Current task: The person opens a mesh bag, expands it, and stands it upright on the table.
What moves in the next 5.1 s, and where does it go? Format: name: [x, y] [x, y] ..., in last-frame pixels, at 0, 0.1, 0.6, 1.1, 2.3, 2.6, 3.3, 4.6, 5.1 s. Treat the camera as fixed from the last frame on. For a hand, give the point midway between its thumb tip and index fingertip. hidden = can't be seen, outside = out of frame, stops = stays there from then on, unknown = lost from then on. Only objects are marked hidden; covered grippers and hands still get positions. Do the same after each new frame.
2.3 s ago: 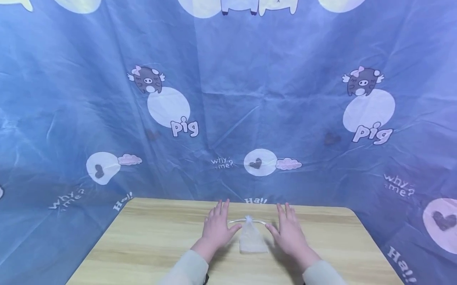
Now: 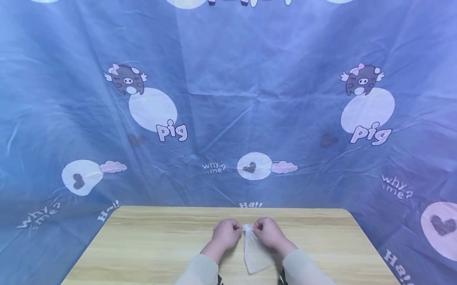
white mesh drawstring bag: [256, 253] [254, 254] [243, 253] [243, 252] [247, 242] [246, 242] [245, 245] [239, 256] [242, 254]
left hand: [246, 233] [247, 232] [248, 228] [246, 226] [243, 223] [243, 223] [241, 227] stops
right hand: [258, 235] [258, 234] [256, 233] [255, 233] [255, 226] [255, 226] [260, 231] stops

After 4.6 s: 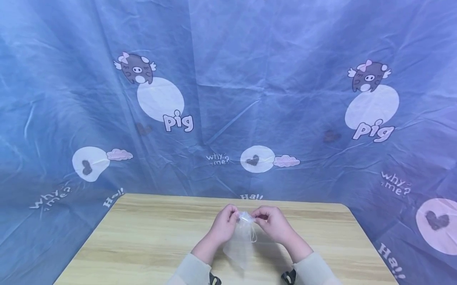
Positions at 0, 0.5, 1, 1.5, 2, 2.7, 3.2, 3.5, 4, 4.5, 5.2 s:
white mesh drawstring bag: [240, 243] [243, 242] [241, 242] [246, 244] [255, 247] [251, 248] [254, 249] [252, 249] [248, 247] stops
left hand: [243, 217] [241, 216] [240, 218] [244, 212] [251, 222] [245, 224] [248, 230] [246, 226] [247, 222] [245, 222] [243, 221]

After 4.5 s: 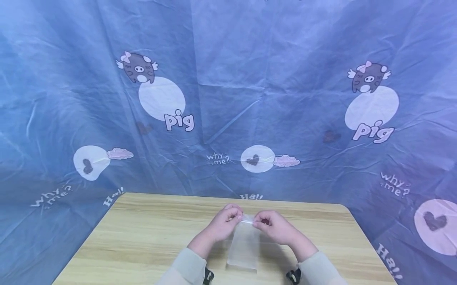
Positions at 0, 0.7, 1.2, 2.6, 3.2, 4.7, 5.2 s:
white mesh drawstring bag: [244, 245] [245, 246] [247, 246] [246, 229] [246, 224] [254, 227] [251, 224]
left hand: [245, 222] [243, 221] [243, 225] [248, 221] [246, 219] [255, 223] [250, 217]
right hand: [258, 229] [259, 228] [260, 233] [261, 211] [255, 224] [260, 217] [261, 217]

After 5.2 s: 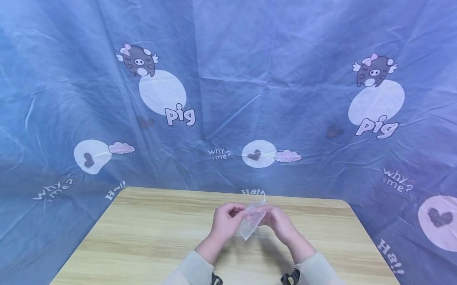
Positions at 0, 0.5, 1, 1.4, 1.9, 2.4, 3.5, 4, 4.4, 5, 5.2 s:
left hand: [251, 212] [249, 212] [251, 214] [249, 214] [251, 211] [257, 215] [249, 216] [241, 210] [245, 212] [245, 211] [247, 216]
right hand: [262, 213] [252, 216] [253, 215] [250, 216] [254, 216] [257, 216] [259, 219] [264, 217] [264, 210] [262, 220] [265, 214]

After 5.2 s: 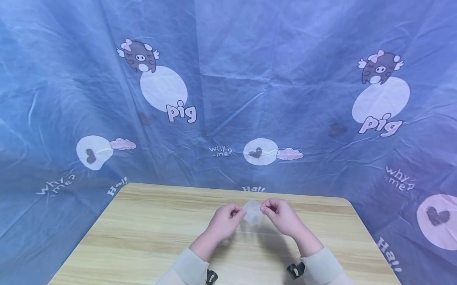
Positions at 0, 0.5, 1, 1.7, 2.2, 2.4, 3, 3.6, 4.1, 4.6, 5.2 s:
white mesh drawstring bag: [252, 214] [253, 212] [247, 208] [246, 204] [248, 208] [247, 206] [252, 203] [246, 199] [245, 202] [247, 196] [248, 198]

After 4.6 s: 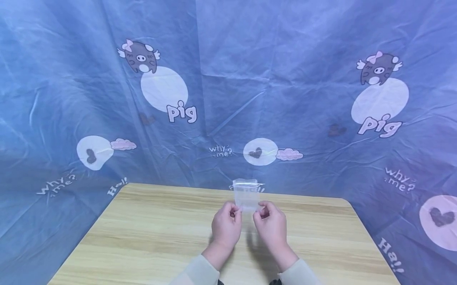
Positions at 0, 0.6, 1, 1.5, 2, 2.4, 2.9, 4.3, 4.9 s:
white mesh drawstring bag: [247, 196] [248, 198] [245, 203] [245, 197] [247, 210] [248, 204] [248, 203] [247, 206] [249, 211]
right hand: [264, 212] [264, 210] [264, 209] [264, 209] [264, 210] [264, 210] [265, 210] [264, 210] [267, 200]

